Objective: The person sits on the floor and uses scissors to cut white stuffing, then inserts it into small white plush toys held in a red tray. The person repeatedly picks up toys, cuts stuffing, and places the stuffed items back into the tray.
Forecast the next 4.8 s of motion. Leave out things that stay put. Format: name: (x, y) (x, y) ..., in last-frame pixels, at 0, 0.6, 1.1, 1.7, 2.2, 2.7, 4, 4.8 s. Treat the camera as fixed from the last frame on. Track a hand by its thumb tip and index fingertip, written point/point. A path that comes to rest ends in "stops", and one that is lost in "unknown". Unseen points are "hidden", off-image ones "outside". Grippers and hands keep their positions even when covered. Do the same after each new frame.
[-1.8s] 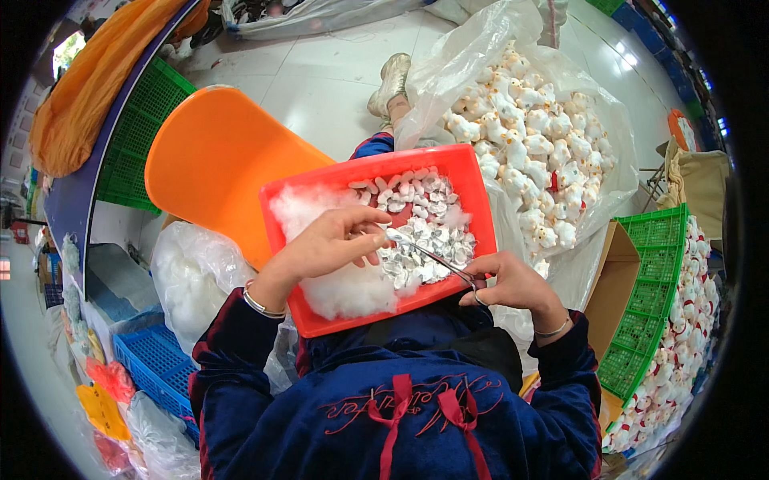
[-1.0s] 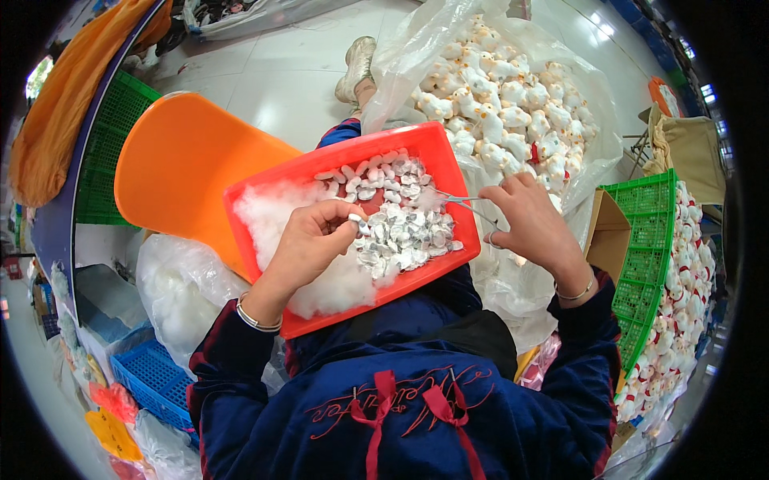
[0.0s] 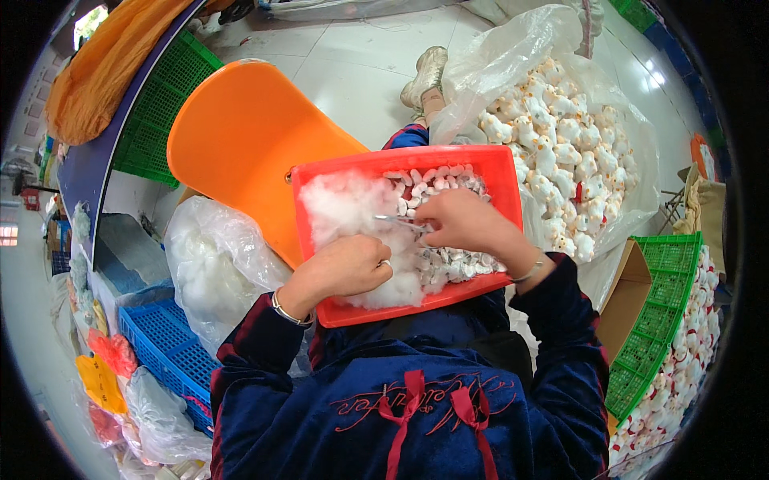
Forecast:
metal scissor-style forceps: (402, 221) (464, 238) (464, 242) (462, 248) (459, 194) (441, 221) (443, 204) (452, 229)
small white fabric toy part: (386, 216) (407, 201) (414, 200) (412, 219) (392, 204) (384, 201) hidden hidden
tuft of white stuffing: (376, 210) (426, 204) (437, 207) (445, 220) (421, 198) (407, 189) (400, 186) (421, 204)
left hand: (383, 267)/(371, 267) (398, 211)/(406, 200) (414, 209)/(415, 206) (424, 229)/(422, 218) (405, 202)/(401, 196) (396, 199)/(394, 192) (384, 189)/(390, 191) (404, 211)/(408, 205)
right hand: (426, 243)/(426, 225) (475, 269)/(476, 246) (471, 275)/(474, 250) (476, 278)/(476, 250) (441, 229)/(445, 210) (468, 254)/(473, 206) (473, 243)/(470, 202) (467, 262)/(465, 233)

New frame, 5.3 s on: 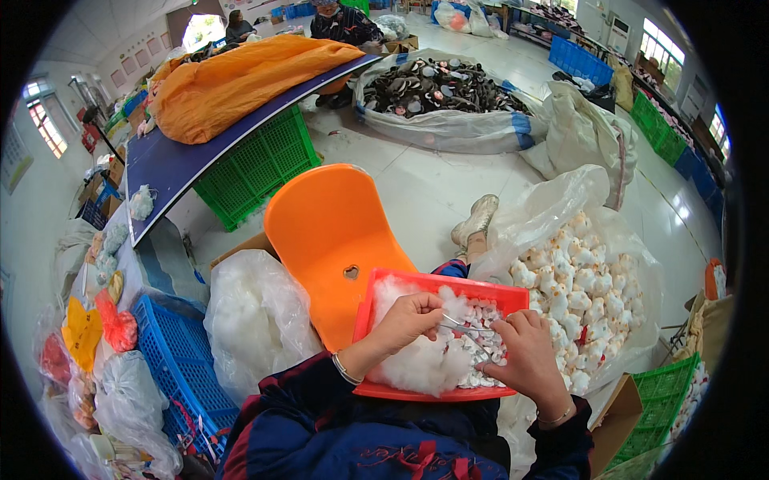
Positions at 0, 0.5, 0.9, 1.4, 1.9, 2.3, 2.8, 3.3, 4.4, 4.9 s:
metal scissor-style forceps: (469, 329) (475, 337) (469, 342) (469, 342) (470, 342) (473, 346) (474, 344) (471, 350) (472, 337) (469, 337)
small white fabric toy part: hidden hidden hidden hidden (438, 315) (441, 319) (445, 323) (447, 329) (439, 319) (437, 315)
tuft of white stuffing: (452, 307) (454, 312) (449, 339) (451, 342) (449, 326) (449, 329) (445, 332) (446, 337) (442, 325) (443, 316)
left hand: (443, 312)/(445, 313) (447, 313)/(446, 317) (438, 327)/(443, 324) (442, 316)/(444, 317) (437, 317)/(444, 313) (439, 322)/(444, 320) (437, 324)/(443, 319) (440, 323)/(445, 321) (436, 319)/(439, 319) (435, 307)/(439, 310)
right hand: (483, 367)/(494, 331) (481, 363)/(486, 344) (478, 374)/(484, 334) (474, 370)/(479, 348) (483, 372)/(486, 350) (484, 373)/(485, 347) (486, 369)/(488, 349) (485, 373)/(487, 356) (487, 373)/(494, 337) (480, 367)/(486, 345)

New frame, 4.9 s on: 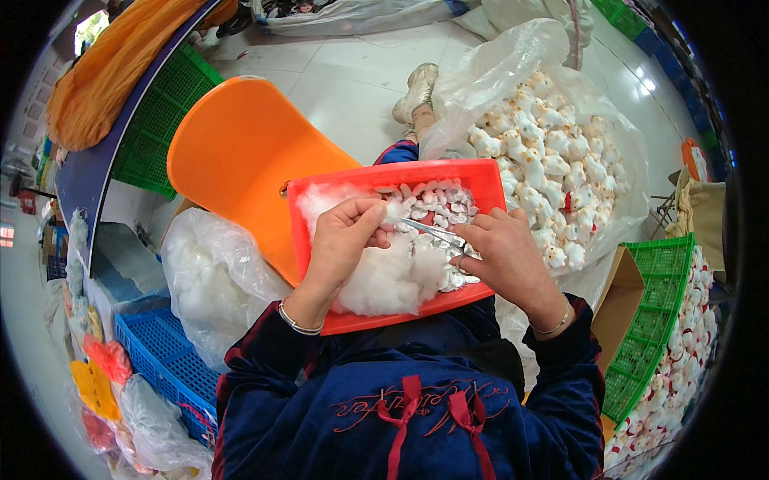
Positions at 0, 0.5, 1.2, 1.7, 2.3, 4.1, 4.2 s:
metal scissor-style forceps: (435, 233) (433, 244) (429, 250) (400, 231) (427, 207) (407, 224) (408, 221)
small white fabric toy part: (387, 216) (391, 220) (394, 216) (380, 185) stops
tuft of white stuffing: (395, 215) (397, 223) (398, 218) (390, 190) (387, 191) stops
left hand: (381, 208)/(389, 209) (379, 217)/(386, 214) (386, 213)/(392, 202) (374, 194)/(377, 179) (373, 198)/(377, 187) (379, 199)/(387, 187) (379, 200)/(387, 189)
right hand: (459, 267)/(459, 238) (448, 290)/(444, 241) (441, 286)/(442, 273) (396, 269)/(410, 264) (430, 254)/(447, 209) (416, 267)/(424, 247) (418, 264)/(427, 243)

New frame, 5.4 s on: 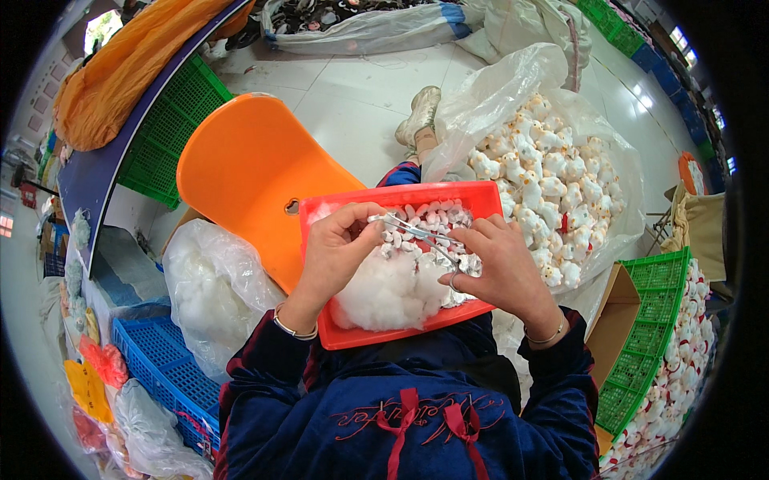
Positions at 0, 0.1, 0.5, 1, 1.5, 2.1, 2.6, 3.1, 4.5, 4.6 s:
metal scissor-style forceps: (428, 238) (427, 236) (427, 239) (432, 242) (427, 243) (424, 246) (425, 253) (403, 257) (458, 256) (455, 258)
small white fabric toy part: (379, 220) (376, 218) (380, 220) (386, 235) (385, 231) (386, 230) (393, 233) (382, 216) hidden hidden
left hand: (378, 224)/(384, 213) (377, 225)/(383, 213) (378, 224)/(387, 214) (380, 231)/(387, 229) (379, 226)/(391, 226) (375, 222)/(385, 222) (383, 229)/(390, 223) (377, 223)/(378, 213) (403, 255)/(405, 240) (405, 267)/(406, 255)
right hand: (449, 280)/(454, 239) (448, 279)/(453, 239) (454, 276)/(451, 244) (459, 274)/(457, 239) (460, 276)/(456, 249) (449, 278)/(450, 243) (444, 285)/(448, 259) (404, 305)/(424, 303) (492, 280)/(492, 257) (485, 271)/(484, 261)

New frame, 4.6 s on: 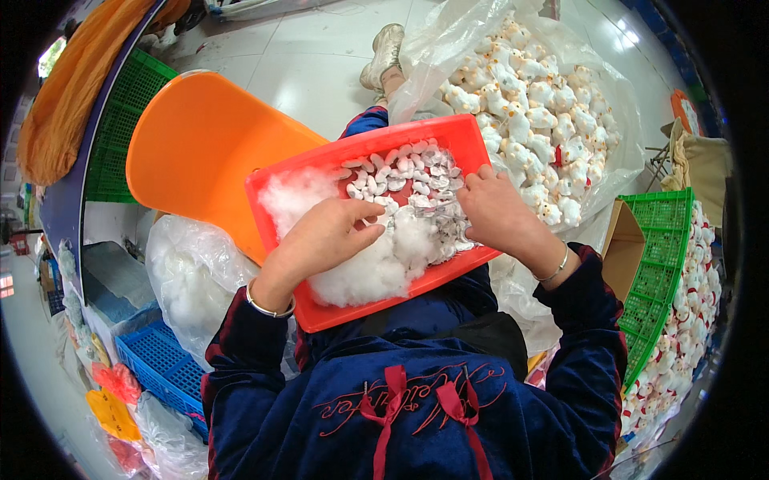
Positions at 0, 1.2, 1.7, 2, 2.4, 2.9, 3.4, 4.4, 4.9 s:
metal scissor-style forceps: (439, 208) (433, 208) (415, 210) (409, 210) (408, 206) (406, 211) (405, 208) (401, 215) (407, 228)
small white fabric toy part: hidden (374, 191) (366, 186) (365, 186) (361, 182) (361, 184) (357, 184) (362, 199) (366, 211)
left hand: (379, 228)/(379, 213) (364, 188)/(369, 186) (353, 184)/(363, 184) (353, 186)/(363, 184) (343, 179)/(355, 180) (343, 178)/(358, 179) (341, 178)/(352, 176) (353, 199)/(353, 190) (359, 197)/(369, 187)
right hand: (474, 219)/(472, 207) (462, 250)/(462, 219) (441, 251)/(442, 222) (430, 249)/(433, 212) (434, 248)/(437, 226) (428, 253)/(431, 229) (430, 249)/(432, 224) (422, 270)/(423, 231) (430, 268)/(428, 242)

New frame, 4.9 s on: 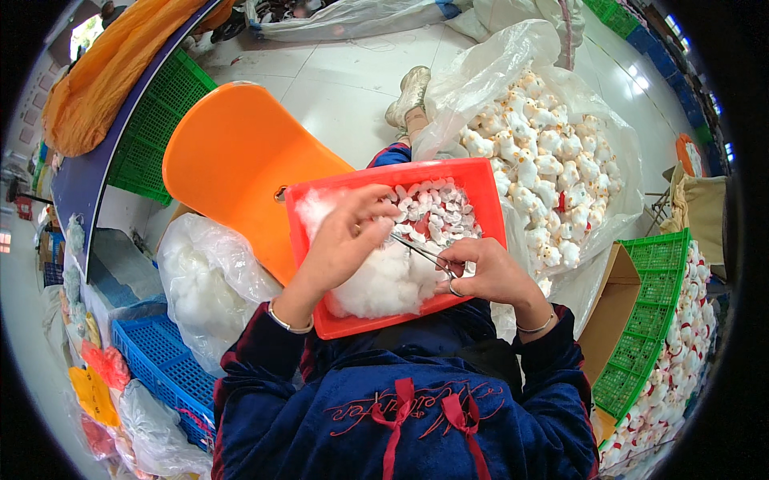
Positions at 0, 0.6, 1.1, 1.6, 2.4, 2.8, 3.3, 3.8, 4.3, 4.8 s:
metal scissor-style forceps: (424, 253) (460, 251) (450, 261) (450, 261) (457, 253) (467, 237) (441, 248) (434, 247) stops
small white fabric toy part: (389, 234) (421, 229) (410, 243) (408, 242) (410, 233) (418, 232) (403, 219) (399, 217) (403, 218) (402, 227)
left hand: (388, 219)/(397, 211) (381, 226)/(386, 202) (405, 245)/(408, 241) (400, 247)/(402, 243) (398, 229)/(401, 231) (404, 239)/(403, 230) (398, 225)/(401, 208) (388, 212)/(393, 211) (389, 213)/(397, 214) (390, 220)/(397, 224)
right hand: (441, 290)/(441, 267) (479, 288)/(483, 268) (482, 295)/(480, 273) (486, 298)/(484, 278) (490, 288)/(493, 265) (478, 294)/(481, 257) (459, 290)/(461, 267) (450, 286)/(455, 267) (445, 285)/(451, 267) (443, 290)/(448, 270)

